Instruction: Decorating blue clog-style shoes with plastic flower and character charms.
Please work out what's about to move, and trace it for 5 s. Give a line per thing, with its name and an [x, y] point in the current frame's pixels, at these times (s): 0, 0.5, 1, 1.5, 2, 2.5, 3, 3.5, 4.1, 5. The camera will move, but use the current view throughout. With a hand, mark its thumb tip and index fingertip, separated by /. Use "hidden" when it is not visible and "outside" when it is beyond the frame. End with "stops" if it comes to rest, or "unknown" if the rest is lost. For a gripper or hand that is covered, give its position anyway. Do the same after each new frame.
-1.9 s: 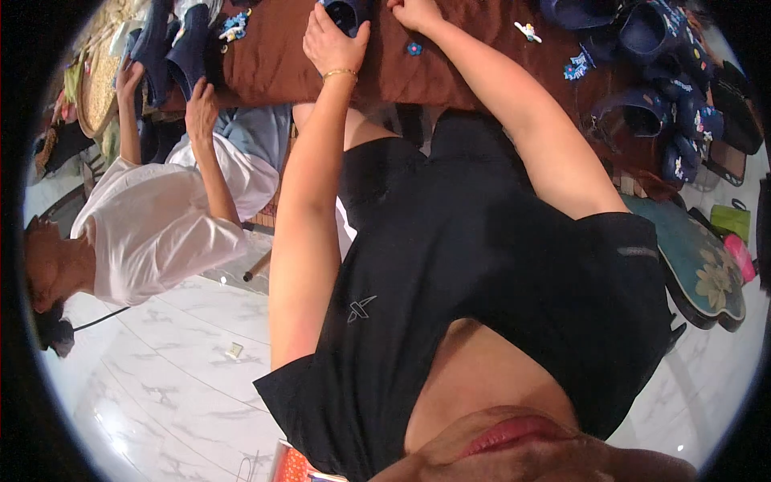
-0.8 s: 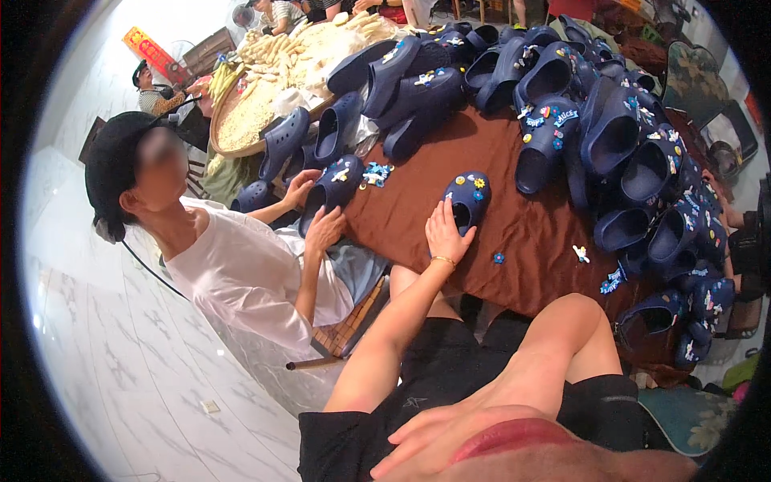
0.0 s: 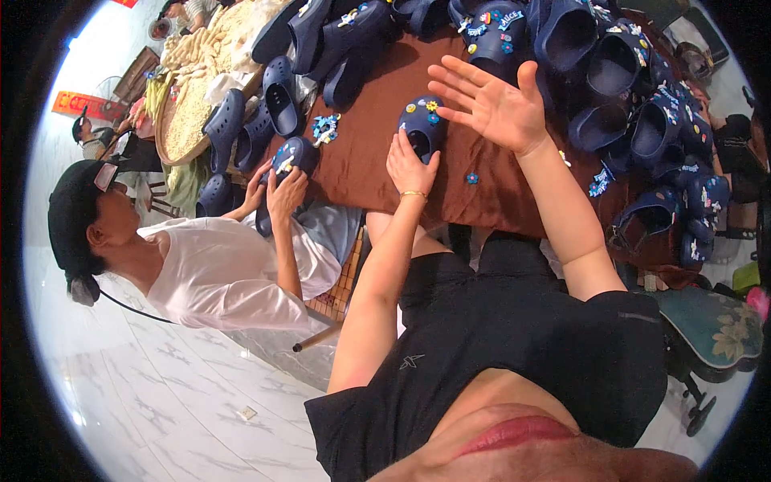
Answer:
right hand: [536, 64]/[449, 66] [450, 163]/[444, 169] [445, 179]/[441, 184] [427, 167]/[427, 177] [423, 171]/[426, 186] [419, 182]/[419, 188] [428, 173]/[427, 185] [426, 181]/[425, 184] [428, 181]/[430, 189] [441, 173]/[439, 170]

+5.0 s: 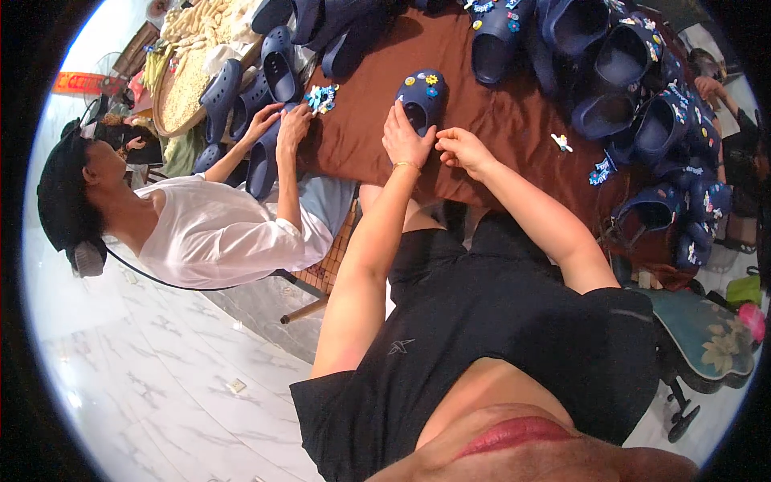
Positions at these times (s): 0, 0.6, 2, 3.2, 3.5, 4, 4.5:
navy clog with flower charms: [420, 101] [418, 100] [439, 58] stops
navy clog with character charms: [660, 123] [660, 123] [687, 134] [448, 138] stops
left hand: [433, 128]/[397, 101] [421, 135]/[383, 100] [455, 153]/[445, 128] [449, 154]/[448, 153] stops
right hand: [440, 141]/[438, 139] [552, 128]/[551, 122] [677, 165]/[689, 169] [432, 118]/[436, 116] [431, 114]/[438, 117] stops

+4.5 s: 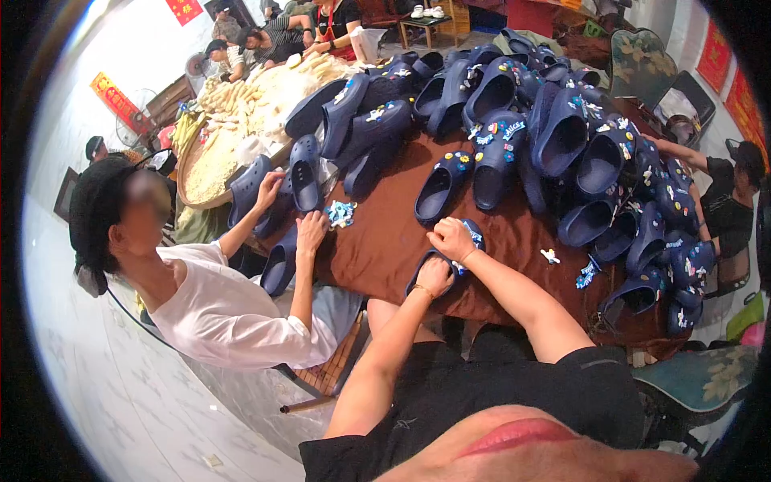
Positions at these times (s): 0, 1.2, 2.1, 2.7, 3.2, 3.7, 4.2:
blue lettering charm: [473, 234] hidden hidden hidden [504, 237] stops
right hand: [432, 236]/[442, 239] [450, 215]/[459, 226] [461, 225]/[467, 223] [475, 229]/[484, 239] [472, 245]/[466, 233] [473, 245]/[473, 240] [467, 244]/[468, 249]

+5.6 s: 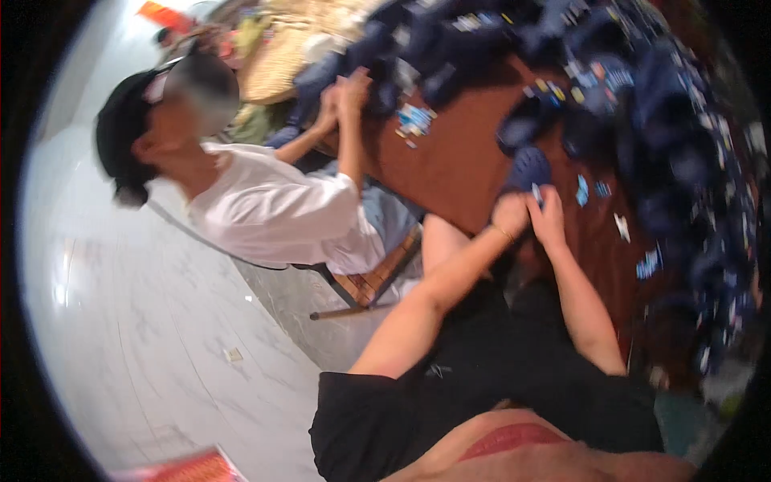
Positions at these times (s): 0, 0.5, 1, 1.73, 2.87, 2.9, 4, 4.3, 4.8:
large white character charm: [536, 193] [543, 193] [560, 191] [586, 200] stops
small pink and blue charm: [601, 189] [601, 189] [601, 189] hidden hidden hidden [541, 158] stops
right hand: [530, 198]/[541, 193] [530, 192]/[539, 189] [564, 188]/[560, 190] [595, 185]/[596, 180] [536, 154]/[532, 151] [536, 153]/[534, 150] [546, 132]/[554, 126] [596, 16]/outside [566, 85]/[556, 53]

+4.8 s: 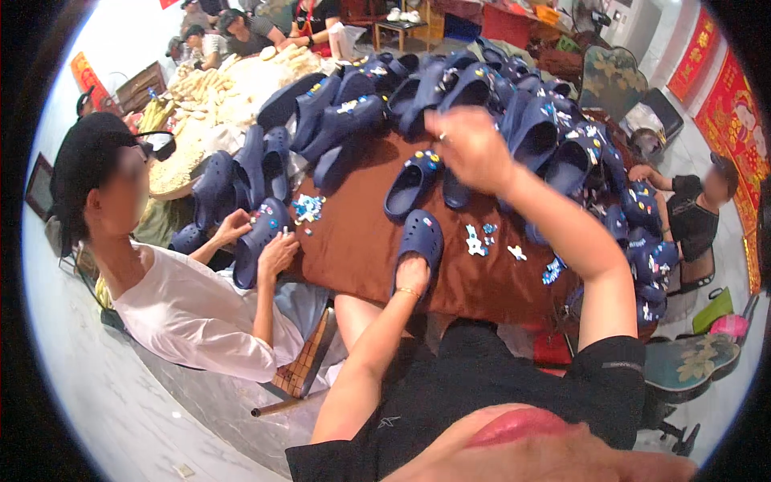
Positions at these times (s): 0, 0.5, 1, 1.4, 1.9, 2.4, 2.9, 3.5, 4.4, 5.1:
right hand: [446, 149]/[437, 124] [488, 241]/[487, 234] [490, 233]/[490, 230] [487, 220]/[484, 218] [445, 231]/[445, 229] [437, 245]/[436, 240] [441, 246]/[447, 241] [436, 247]/[446, 247] [443, 237]/[443, 234] [442, 248]/[441, 243]

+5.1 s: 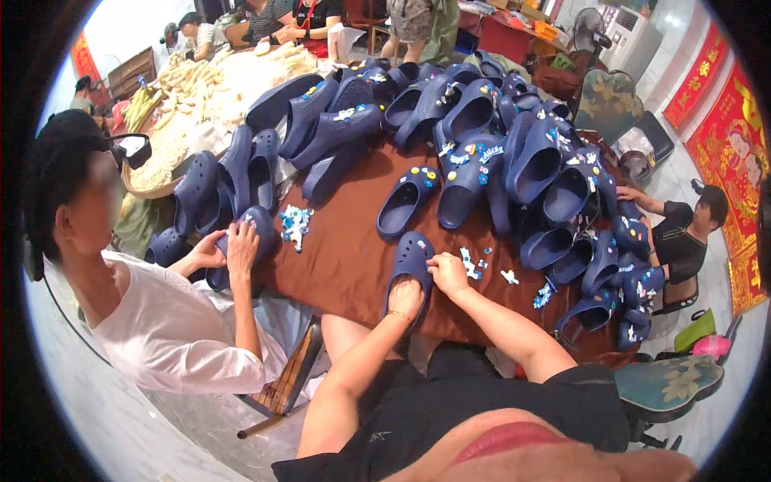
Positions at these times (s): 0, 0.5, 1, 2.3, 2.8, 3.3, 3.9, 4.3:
blue flower charm: [429, 266] [427, 264] [432, 268] hidden [441, 277] [432, 274] [435, 273] [434, 267]
small white and blue charm: [482, 264] [482, 264] hidden [408, 258] [412, 260] [407, 260] [412, 260] [414, 254]
right hand: [432, 270]/[431, 264] [429, 270]/[436, 269] [477, 262]/[479, 257] [416, 255]/[413, 252] [420, 254]/[418, 248] [411, 253]/[415, 252] [458, 256]/[471, 252] [462, 256]/[471, 248]

